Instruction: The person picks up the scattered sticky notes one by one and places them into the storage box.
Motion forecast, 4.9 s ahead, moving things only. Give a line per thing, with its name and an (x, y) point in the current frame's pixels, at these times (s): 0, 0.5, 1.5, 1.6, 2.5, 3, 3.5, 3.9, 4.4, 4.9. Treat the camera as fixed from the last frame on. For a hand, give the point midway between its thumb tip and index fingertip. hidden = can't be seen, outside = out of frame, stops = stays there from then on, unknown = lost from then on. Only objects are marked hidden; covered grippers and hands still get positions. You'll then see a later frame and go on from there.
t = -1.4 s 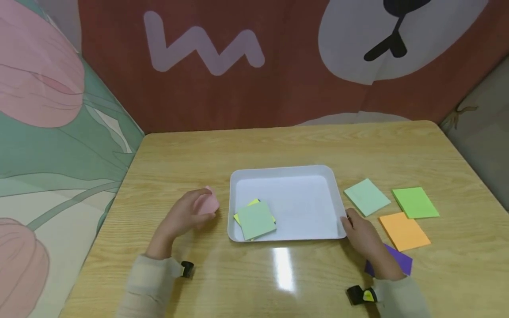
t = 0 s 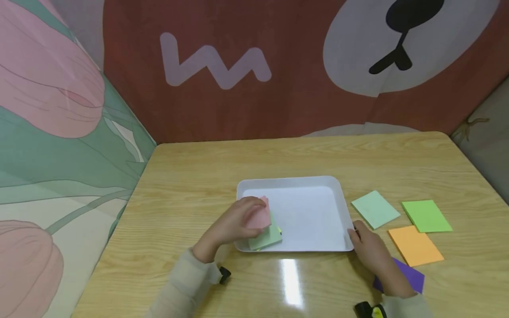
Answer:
pink sticky note pad: (258, 215) (260, 216) (263, 223) (263, 223) (266, 228) stops
left hand: (266, 220) (268, 222) (271, 229) (271, 229) (275, 232) (276, 231) (268, 220) (262, 218) (253, 215) (240, 212)

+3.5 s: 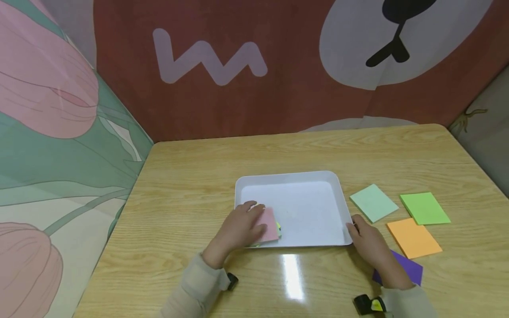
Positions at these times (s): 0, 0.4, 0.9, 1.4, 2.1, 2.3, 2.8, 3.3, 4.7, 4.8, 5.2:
purple sticky note pad: (399, 269) (399, 269) (399, 269) (399, 269) (399, 269) (399, 269) (399, 269) (399, 269) (389, 266) stops
left hand: (267, 217) (261, 214) (251, 212) (239, 209) stops
right hand: (351, 226) (352, 226) (351, 226) (352, 227) (352, 227) (350, 229) (354, 234) (367, 243) (381, 266) (380, 266) (378, 268)

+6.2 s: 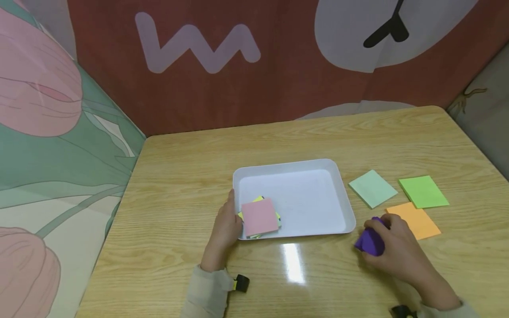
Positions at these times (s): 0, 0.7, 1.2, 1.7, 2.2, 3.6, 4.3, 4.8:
purple sticky note pad: (373, 238) (365, 231) (356, 224) (348, 219) (335, 214) (319, 205) (318, 210) (318, 216)
right hand: (367, 242) (360, 235) (352, 229) (343, 223) (331, 219) (313, 210) (312, 214) (313, 220)

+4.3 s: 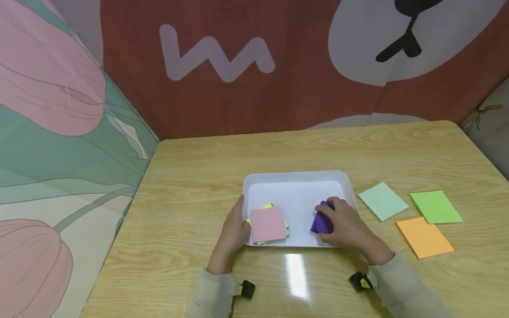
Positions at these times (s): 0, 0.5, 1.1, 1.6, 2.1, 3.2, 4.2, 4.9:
purple sticky note pad: (326, 219) (327, 225) (329, 226) stops
right hand: (320, 222) (321, 228) (325, 227) (332, 224) (341, 217) (367, 206) (374, 205) (378, 202)

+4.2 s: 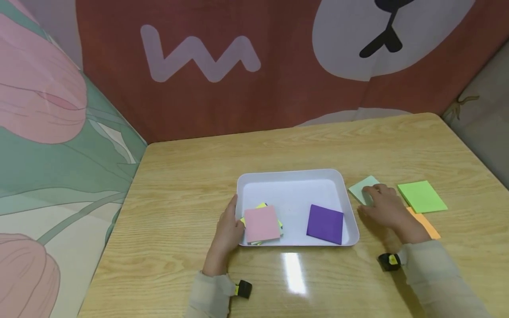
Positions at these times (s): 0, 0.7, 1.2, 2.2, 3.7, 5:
mint green sticky note pad: (371, 193) (369, 192) (369, 192) (364, 188) (331, 200) (322, 218)
right hand: (364, 199) (368, 196) (371, 198) (365, 195) (335, 209) (326, 226)

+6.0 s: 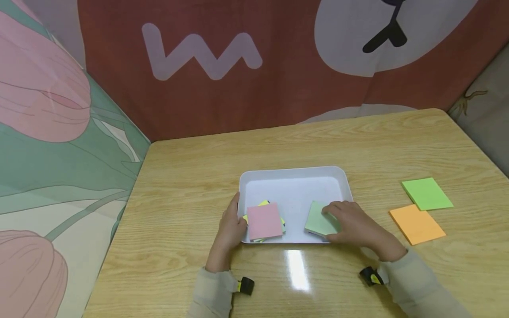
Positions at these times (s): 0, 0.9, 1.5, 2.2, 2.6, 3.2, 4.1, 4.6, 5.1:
right hand: (327, 227) (330, 220) (346, 209) (357, 212) (365, 211) (377, 213) (385, 219) (397, 221) (402, 220)

